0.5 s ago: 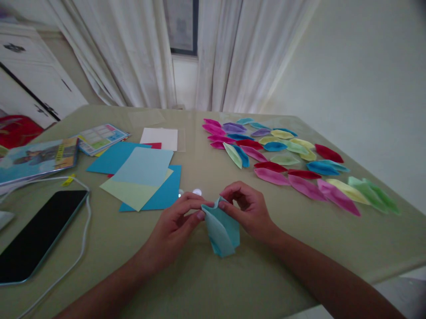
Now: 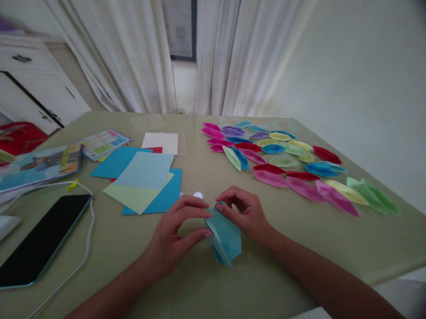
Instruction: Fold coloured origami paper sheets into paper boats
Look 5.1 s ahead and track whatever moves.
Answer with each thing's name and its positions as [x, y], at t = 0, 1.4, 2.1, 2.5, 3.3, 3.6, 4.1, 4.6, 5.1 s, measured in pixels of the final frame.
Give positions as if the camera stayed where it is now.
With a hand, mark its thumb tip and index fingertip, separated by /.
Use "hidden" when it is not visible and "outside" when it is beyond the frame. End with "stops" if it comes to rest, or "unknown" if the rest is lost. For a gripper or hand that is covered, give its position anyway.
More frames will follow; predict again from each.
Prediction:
light blue folded origami paper: [224, 237] [214, 248] [205, 245] [207, 241] [204, 239] [205, 243] [200, 245] [202, 248] [212, 240]
left hand: [209, 229]/[211, 214] [209, 217]/[214, 224] [208, 219]/[205, 217] [207, 216]/[205, 217] [204, 214]/[204, 216] [206, 217]/[206, 212] [202, 216]/[205, 222] [207, 216]/[206, 219] [211, 221]/[208, 226]
right hand: [217, 205]/[217, 201] [213, 215]/[216, 207] [214, 222]/[213, 209] [214, 214]/[213, 208] [219, 205]/[213, 207] [215, 211]/[215, 215] [211, 220]/[209, 221] [211, 218]/[212, 221] [219, 209]/[219, 217]

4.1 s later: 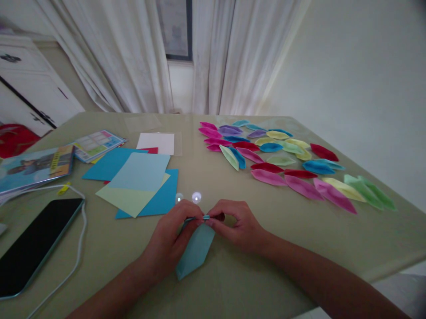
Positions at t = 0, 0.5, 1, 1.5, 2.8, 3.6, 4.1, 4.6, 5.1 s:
light blue folded origami paper: [197, 249] [198, 251] [209, 243] [214, 212] [210, 195] [209, 192] [209, 192] [211, 195] [212, 198]
left hand: [198, 218]/[202, 224] [204, 218]/[203, 221] [208, 224]/[205, 229] [204, 217]/[205, 202] [201, 211]/[200, 196] [199, 211]/[198, 196] [200, 211]/[199, 196] [203, 216]/[203, 201] [204, 219]/[204, 201]
right hand: [208, 222]/[206, 223] [208, 221]/[209, 223] [215, 211]/[216, 218] [228, 183]/[230, 193] [212, 215]/[212, 205] [213, 212]/[214, 200] [213, 214]/[214, 202] [216, 211]/[216, 201] [220, 203]/[220, 204]

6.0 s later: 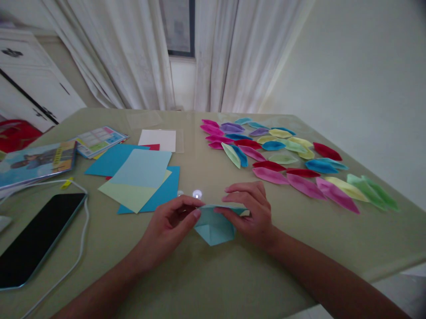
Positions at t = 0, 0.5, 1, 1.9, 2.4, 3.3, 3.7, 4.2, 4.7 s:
light blue folded origami paper: [216, 222] [215, 227] [219, 212] [224, 239] [223, 241] [225, 237] [222, 227] [224, 232] [223, 231]
left hand: [201, 210]/[205, 207] [200, 209]/[200, 206] [198, 220]/[205, 215] [206, 221]/[207, 223] [207, 219]/[209, 222] [209, 224]/[209, 223] [203, 223]/[210, 227] [202, 224]/[212, 227] [200, 222]/[207, 221]
right hand: [218, 206]/[224, 200] [216, 205]/[219, 201] [219, 196]/[221, 194] [215, 215]/[211, 214] [216, 211]/[214, 211] [214, 218]/[212, 217] [216, 219]/[213, 217] [215, 228]/[216, 225] [220, 221]/[212, 220]

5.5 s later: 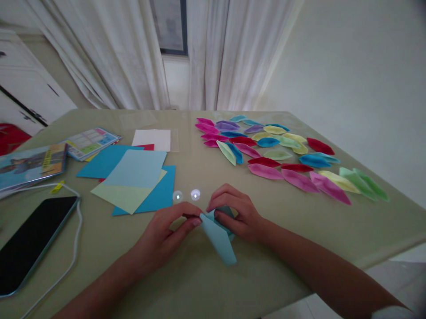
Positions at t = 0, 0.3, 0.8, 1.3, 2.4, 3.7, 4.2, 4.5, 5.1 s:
light blue folded origami paper: [219, 233] [218, 231] [216, 233] [214, 237] [218, 246] [216, 239] [219, 236] [219, 234] [216, 233]
left hand: [197, 218]/[202, 219] [203, 227]/[207, 220] [200, 229]/[202, 223] [200, 227]/[206, 225] [199, 230]/[202, 225] [198, 236]/[208, 235] [203, 230]/[209, 226] [204, 228]/[207, 223] [202, 232]/[208, 234]
right hand: [214, 214]/[207, 213] [214, 212]/[209, 212] [217, 226]/[209, 219] [215, 223]/[211, 220] [216, 231]/[208, 229] [220, 221]/[212, 222] [212, 225]/[211, 222] [214, 222]/[212, 222] [215, 213]/[212, 213]

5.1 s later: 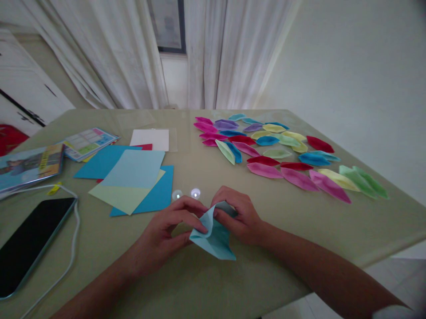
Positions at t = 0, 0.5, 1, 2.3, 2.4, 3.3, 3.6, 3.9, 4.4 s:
light blue folded origami paper: [214, 233] [211, 230] [211, 233] [220, 243] [221, 244] [218, 231] [218, 235] [220, 238] [215, 222]
left hand: [200, 232]/[206, 234] [199, 227]/[204, 231] [199, 228]/[203, 230] [203, 227]/[204, 224] [202, 224]/[204, 219] [200, 229]/[203, 224] [199, 231]/[209, 215] [201, 232]/[208, 219] [198, 224]/[194, 217]
right hand: [213, 214]/[210, 214] [213, 216]/[206, 217] [217, 224]/[204, 220] [211, 222]/[206, 222] [210, 220]/[207, 219] [209, 211]/[210, 208] [208, 214]/[213, 211] [205, 219]/[211, 213] [210, 230]/[209, 212]

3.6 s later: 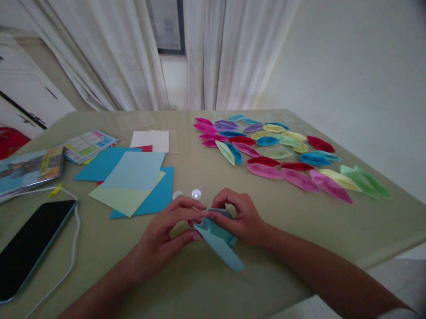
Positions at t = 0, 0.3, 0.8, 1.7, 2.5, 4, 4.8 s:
light blue folded origami paper: [218, 237] [221, 240] [215, 224] [209, 211] [208, 215] [204, 223] [206, 222]
left hand: [199, 233]/[209, 217] [202, 233]/[208, 221] [198, 225]/[194, 219] [193, 211]/[192, 207] [191, 213]/[199, 211] [195, 221]/[204, 212] [197, 221]/[203, 211]
right hand: [208, 216]/[213, 213] [205, 220]/[211, 215] [211, 232]/[209, 214] [208, 223]/[208, 219] [210, 226]/[207, 224] [208, 235]/[208, 229] [209, 228]/[203, 226]

